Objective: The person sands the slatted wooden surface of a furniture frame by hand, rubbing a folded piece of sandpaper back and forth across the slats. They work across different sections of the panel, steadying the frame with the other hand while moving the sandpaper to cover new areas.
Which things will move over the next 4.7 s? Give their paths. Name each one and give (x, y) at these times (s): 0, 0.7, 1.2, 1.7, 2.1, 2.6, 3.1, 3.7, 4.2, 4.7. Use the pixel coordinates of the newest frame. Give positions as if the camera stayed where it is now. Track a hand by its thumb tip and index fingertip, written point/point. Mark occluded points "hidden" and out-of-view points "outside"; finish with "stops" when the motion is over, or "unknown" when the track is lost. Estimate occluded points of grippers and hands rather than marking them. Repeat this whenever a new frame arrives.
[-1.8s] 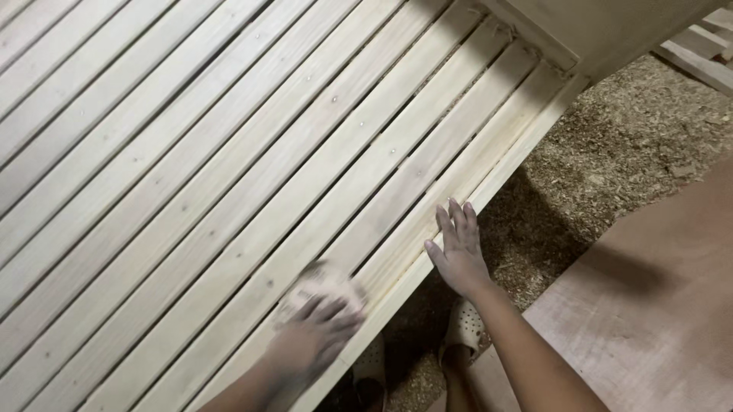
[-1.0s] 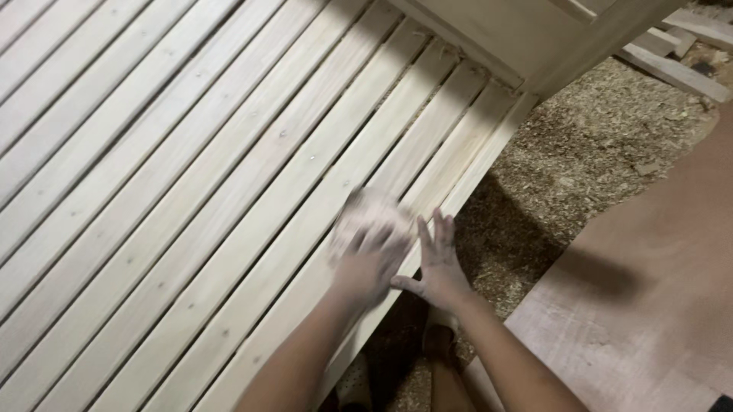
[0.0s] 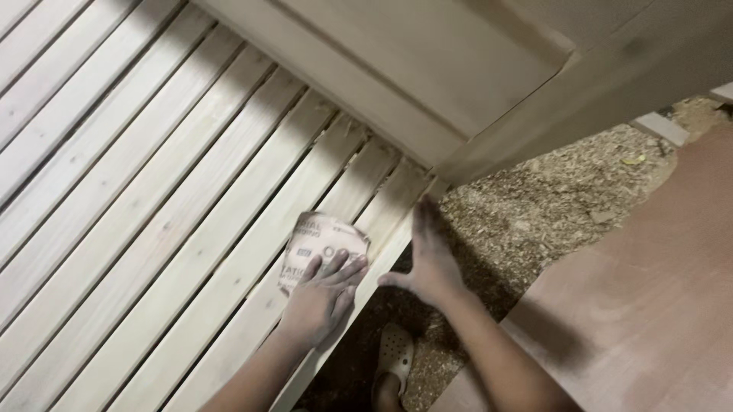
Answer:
folded piece of sandpaper: (324, 253) (342, 258) (357, 260) (344, 277) (363, 248) outside (249, 294) (332, 194) (310, 221) (251, 286)
left hand: (360, 285)/(372, 259) (389, 282)/(385, 251) (388, 304)/(394, 275) (366, 322)/(380, 301) (400, 288)/(405, 262) outside (290, 337)/(293, 304) (368, 241)/(366, 216) (352, 263)/(351, 235) (299, 314)/(291, 289)
right hand: (379, 282)/(423, 200) (429, 245)/(449, 198) (437, 225)/(442, 198) (421, 245)/(424, 215) (398, 252)/(391, 220) (266, 332)/(268, 284) (309, 228)/(314, 189) (364, 210)/(363, 171) (353, 222)/(341, 190) (358, 203)/(355, 174)

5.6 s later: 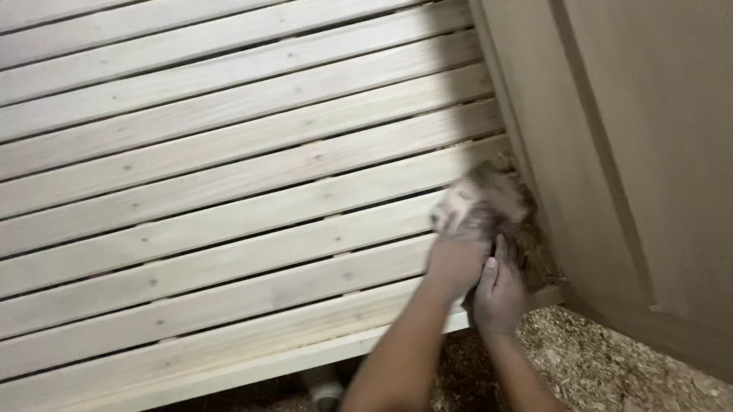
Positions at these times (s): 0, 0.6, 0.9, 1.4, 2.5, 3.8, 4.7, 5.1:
folded piece of sandpaper: (480, 204) (284, 247) (112, 303) (87, 307) (362, 211) (408, 200) (489, 158) (351, 222)
left hand: (484, 253)/(479, 238) (316, 270)/(318, 241) (167, 289)/(150, 260) (144, 292)/(128, 262) (394, 243)/(391, 218) (456, 183)/(447, 176) (243, 282)/(204, 260) (251, 291)/(216, 263)
right hand: (490, 259)/(500, 235) (427, 242)/(459, 209) (357, 269)/(383, 224) (340, 264)/(366, 209) (403, 225)/(417, 183) (491, 195)/(473, 156) (448, 179)/(443, 150) (358, 259)/(336, 238)

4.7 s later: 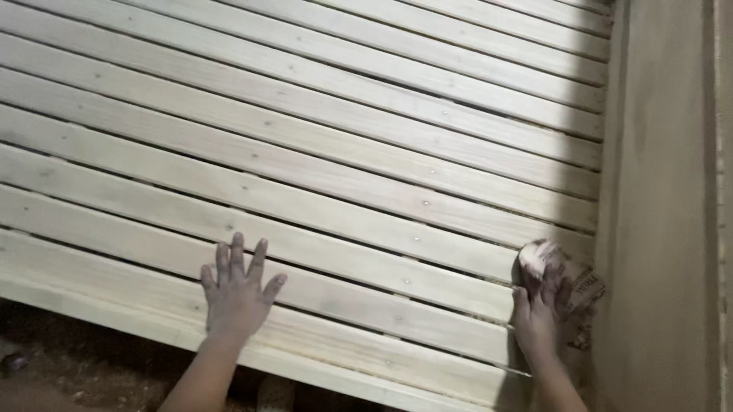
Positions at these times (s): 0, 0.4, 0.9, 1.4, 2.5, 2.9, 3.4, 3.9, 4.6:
folded piece of sandpaper: (559, 288) (409, 275) (398, 289) (365, 257) (355, 255) (418, 276) (393, 281) (331, 258) (286, 235)
left hand: (285, 274)/(263, 235) (286, 285)/(270, 243) (288, 290)/(280, 247) (291, 289)/(281, 245) (203, 267)/(197, 235) (205, 269)/(199, 239) (207, 270)/(204, 242) (207, 268)/(202, 239) (195, 263)/(191, 240)
right hand: (509, 285)/(518, 258) (397, 311)/(388, 282) (386, 323)/(379, 297) (345, 296)/(340, 268) (334, 289)/(330, 262) (387, 302)/(381, 270) (369, 312)/(365, 279) (321, 295)/(309, 268) (264, 272)/(255, 249)

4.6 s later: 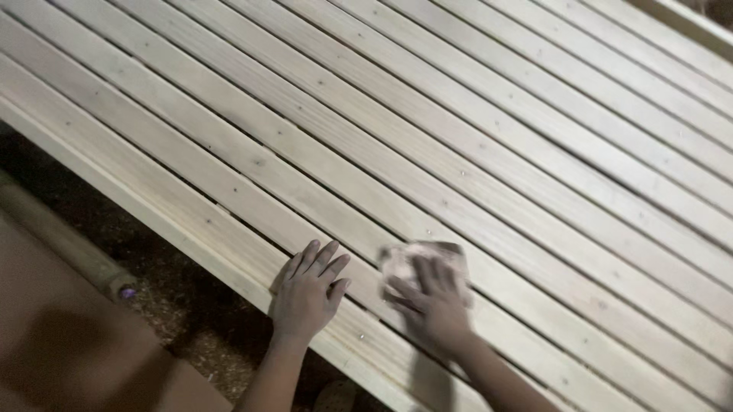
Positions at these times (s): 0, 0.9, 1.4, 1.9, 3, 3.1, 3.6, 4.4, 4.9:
folded piece of sandpaper: (425, 274) (382, 250) (357, 231) (345, 222) (308, 190) (330, 207) (305, 188) (331, 220) (304, 179)
left hand: (346, 278)/(345, 253) (347, 278)/(328, 243) (318, 258)/(317, 229) (282, 231)/(273, 205) (285, 230)/(264, 202) (287, 232)/(269, 207) (285, 230)/(273, 208) (284, 234)/(274, 210) (284, 235)/(275, 216)
right hand: (396, 303)/(390, 276) (368, 289)/(351, 261) (341, 263)/(332, 237) (328, 253)/(320, 226) (291, 225)/(283, 190) (324, 248)/(309, 212) (291, 225)/(282, 187) (311, 255)/(298, 218) (302, 214)/(278, 188)

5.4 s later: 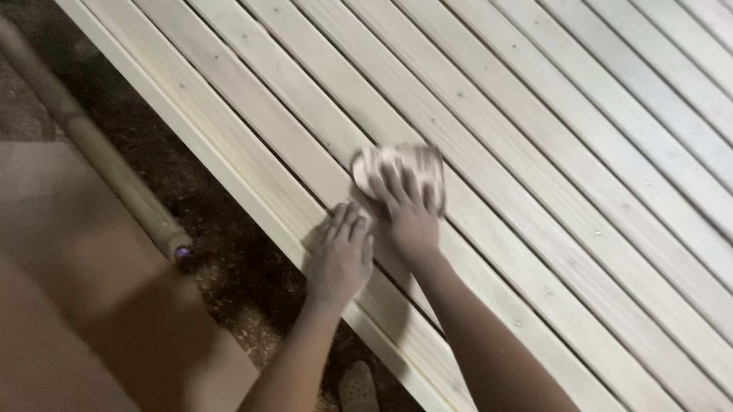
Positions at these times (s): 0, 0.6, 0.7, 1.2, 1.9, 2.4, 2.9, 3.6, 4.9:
folded piece of sandpaper: (399, 176) (531, 312) (499, 265) (567, 333) (507, 266) (454, 215) (448, 216) (421, 168) (607, 356)
left hand: (368, 237)/(361, 215) (356, 220)/(343, 198) (352, 222)/(340, 199) (355, 227)/(336, 201) (384, 160)/(353, 122) (385, 162)/(355, 125) (377, 159)/(357, 127) (371, 161)/(357, 132) (389, 204)/(362, 178)
right hand: (379, 204)/(373, 170) (494, 335)/(497, 303) (473, 297)/(472, 261) (533, 354)/(537, 321) (474, 302)/(472, 263) (427, 253)/(419, 211) (418, 249)/(412, 212) (400, 206)/(389, 174) (565, 376)/(567, 344)

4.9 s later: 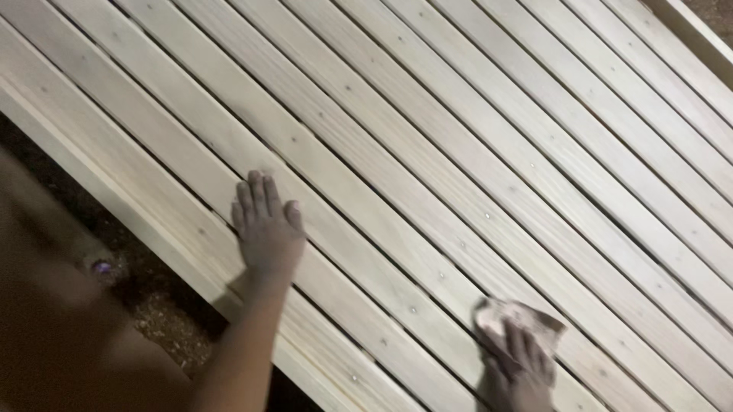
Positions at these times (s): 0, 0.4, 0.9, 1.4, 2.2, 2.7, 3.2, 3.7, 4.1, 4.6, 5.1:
folded piece of sandpaper: (519, 333) (410, 232) (420, 240) (443, 287) (431, 273) (352, 195) (264, 105) (273, 106) (284, 134) (269, 142) (174, 68)
left hand: (295, 202)/(267, 177) (323, 214)/(288, 191) (327, 218)/(292, 195) (341, 220)/(306, 190) (230, 148)/(206, 115) (233, 149)/(210, 119) (244, 163)/(228, 131) (168, 82)/(156, 54) (169, 82)/(153, 52) (154, 80)/(137, 60) (119, 73)/(96, 46)
right hand: (483, 356)/(484, 325) (383, 261)/(385, 234) (391, 270)/(394, 239) (413, 320)/(410, 279) (404, 311)/(398, 274) (339, 239)/(328, 205) (253, 145)/(240, 115) (259, 143)/(250, 109) (259, 176)/(249, 137) (258, 188)/(242, 150) (166, 119)/(151, 80)

